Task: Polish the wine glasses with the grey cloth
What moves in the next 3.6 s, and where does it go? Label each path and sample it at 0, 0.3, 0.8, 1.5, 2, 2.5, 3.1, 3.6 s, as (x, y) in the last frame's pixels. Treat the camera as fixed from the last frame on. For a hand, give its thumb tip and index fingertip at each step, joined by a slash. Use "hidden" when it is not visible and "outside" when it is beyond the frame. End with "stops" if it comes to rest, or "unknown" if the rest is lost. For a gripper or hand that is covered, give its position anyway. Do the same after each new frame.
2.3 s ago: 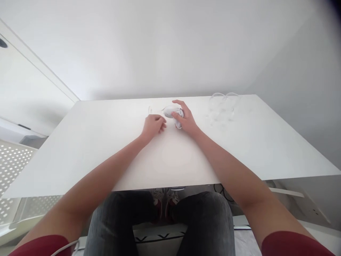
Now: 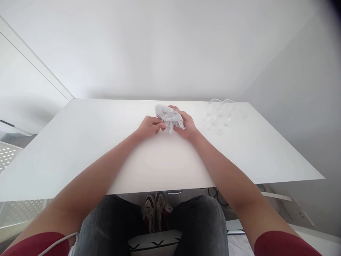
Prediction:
grey cloth: (169, 117) (166, 114) (168, 119) (165, 121) (162, 123) (162, 123) (165, 125) (165, 129)
clear wine glass: (166, 116) (166, 114) (167, 117) (167, 111) (155, 112) (151, 112) (152, 111) (149, 114)
left hand: (166, 122)/(160, 130) (162, 114)/(159, 126) (160, 116)/(154, 132) (163, 116)/(161, 118) (153, 111)/(155, 103) (147, 109)/(150, 101) (153, 118)/(150, 101) (139, 103)/(144, 102)
right hand: (177, 108)/(170, 110) (171, 114)/(164, 109) (172, 123)/(164, 112) (162, 119)/(163, 115) (155, 124)/(162, 124) (161, 117)/(163, 121) (160, 116)/(163, 126) (159, 125)/(167, 130)

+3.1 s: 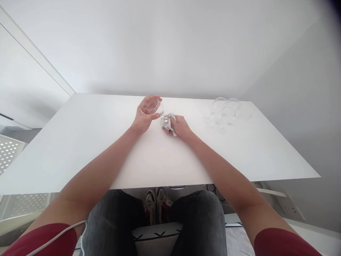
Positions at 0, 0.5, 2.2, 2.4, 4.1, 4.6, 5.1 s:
grey cloth: (169, 123) (169, 128) (230, 140) (229, 141) hidden (305, 208) (299, 203)
clear wine glass: (155, 109) (152, 111) (212, 131) stops
left hand: (159, 116)/(155, 98) (144, 100)/(149, 99) (45, 157)/(28, 153) (45, 157)/(24, 157) unknown
right hand: (164, 114)/(167, 124) (164, 123)/(171, 129) (226, 139)/(226, 138) (225, 140)/(224, 139) unknown

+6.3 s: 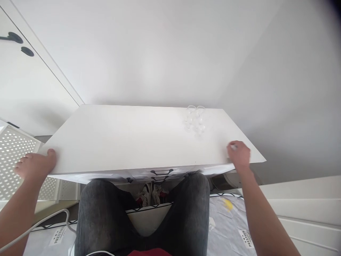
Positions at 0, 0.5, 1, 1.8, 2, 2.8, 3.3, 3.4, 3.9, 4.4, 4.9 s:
grey cloth: (233, 147) (204, 133) (199, 132) (198, 131) (192, 130) (122, 126) hidden hidden hidden hidden hidden
clear wine glass: (188, 122) (188, 122) (188, 122) (189, 119) (175, 121) (104, 121) stops
large clear wine glass: (200, 112) (200, 112) (200, 112) (200, 112) (200, 112) (200, 112) (200, 112) (200, 112) (194, 111) (122, 137) (81, 133)
tall clear wine glass: (191, 112) (191, 112) (191, 112) (189, 111) (175, 112) (103, 112) stops
small clear wine glass: (201, 129) (201, 129) (201, 129) (199, 122) (195, 122) (116, 121) (118, 123) stops
left hand: (55, 149)/(26, 156) (55, 144)/(43, 142) (171, 134)/(170, 128) (184, 128)/(185, 123) (170, 129)/(172, 126) (107, 132)/(112, 134) (107, 132)/(115, 127) (106, 132)/(114, 125) (95, 138)/(96, 130) (87, 139)/(90, 135) (81, 142)/(80, 140)
right hand: (228, 146)/(229, 145) (199, 135)/(201, 136) (197, 136)/(195, 132) (197, 135)/(194, 130) (189, 136)/(187, 130) (120, 132)/(120, 129) (164, 136)/(161, 131) (184, 136)/(180, 131) (189, 126)/(186, 121) (131, 154)/(121, 148) (92, 153)/(86, 144)

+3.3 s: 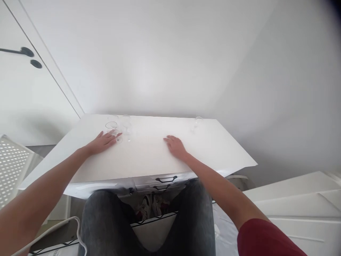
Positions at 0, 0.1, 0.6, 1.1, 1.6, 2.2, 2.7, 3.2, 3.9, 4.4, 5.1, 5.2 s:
grey cloth: hidden hidden hidden hidden hidden hidden (164, 133) (164, 128) (173, 122) (167, 124) (166, 126) (165, 127)
large clear wine glass: (198, 123) (198, 123) (195, 121) (134, 144) (93, 141) (90, 136) stops
small clear wine glass: (127, 132) (127, 132) (127, 132) (127, 132) (127, 132) (127, 132) (127, 132) (126, 135) (164, 121) (163, 125) (164, 127) (163, 128)
left hand: (115, 140)/(121, 135) (115, 140)/(121, 134) (103, 146)/(104, 138) (95, 147)/(97, 143) (89, 150)/(87, 149) (86, 149)/(87, 150) (98, 159)/(101, 159) (136, 137)/(129, 136) (158, 125)/(157, 122) (158, 128)/(158, 126) stops
right hand: (169, 144)/(165, 139) (187, 144)/(183, 139) (190, 135)/(186, 130) (140, 161)/(130, 155) (102, 161)/(95, 153) (113, 166)/(107, 160) (162, 130)/(159, 127) (165, 125)/(165, 119) (174, 120)/(175, 119) (167, 122)/(168, 123) (168, 123)/(166, 120) (166, 126)/(164, 121)

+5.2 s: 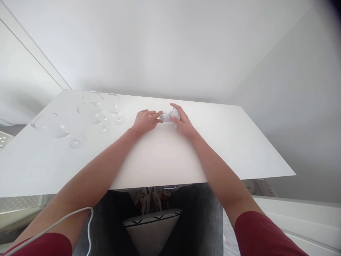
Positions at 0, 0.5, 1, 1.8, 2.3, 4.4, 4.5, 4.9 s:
grey cloth: (170, 116) (172, 119) (176, 113) (175, 115) (170, 116) (175, 110) (175, 109) (177, 103)
small clear wine glass: (168, 117) (169, 119) (171, 114) (169, 113) (165, 114) (173, 111) (173, 109) (168, 104)
left hand: (162, 119)/(162, 114) (162, 120)/(163, 114) (164, 118)/(165, 113) (159, 107)/(154, 111) (153, 106)/(152, 111) (167, 116)/(164, 120) (165, 113)/(163, 118) (162, 109)/(159, 116)
right hand: (173, 115)/(170, 106) (178, 111)/(172, 106) (178, 111)/(177, 105) (176, 110)/(175, 103) (171, 116)/(172, 104) (185, 104)/(177, 106) (186, 104)/(177, 104) (182, 109)/(177, 96)

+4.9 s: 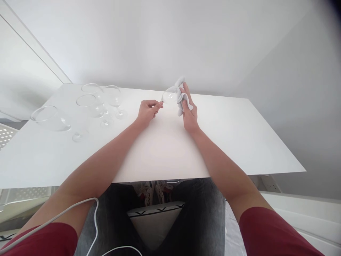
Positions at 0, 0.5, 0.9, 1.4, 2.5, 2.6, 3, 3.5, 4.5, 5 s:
grey cloth: (180, 95) (175, 109) (179, 111) (173, 102) (181, 112) (179, 107) (176, 106) (175, 110) (170, 111) (166, 120)
small clear wine glass: (170, 97) (172, 109) (176, 111) (164, 92) (177, 110) (175, 103) (176, 95) (175, 94) (161, 100) (159, 102)
left hand: (164, 102)/(161, 110) (169, 113)/(165, 116) (168, 112)/(164, 113) (162, 98)/(159, 111) (172, 111)/(163, 116) (168, 104)/(161, 111) (169, 104)/(163, 110) (169, 103)/(163, 107) (161, 97)/(162, 91) (157, 96)/(160, 91)
right hand: (185, 101)/(180, 88) (172, 105)/(169, 106) (182, 98)/(178, 106) (177, 103)/(170, 94) (184, 100)/(174, 105) (185, 99)/(172, 102) (173, 105)/(164, 101) (181, 100)/(165, 102) (161, 111)/(167, 113) (158, 115)/(163, 118)

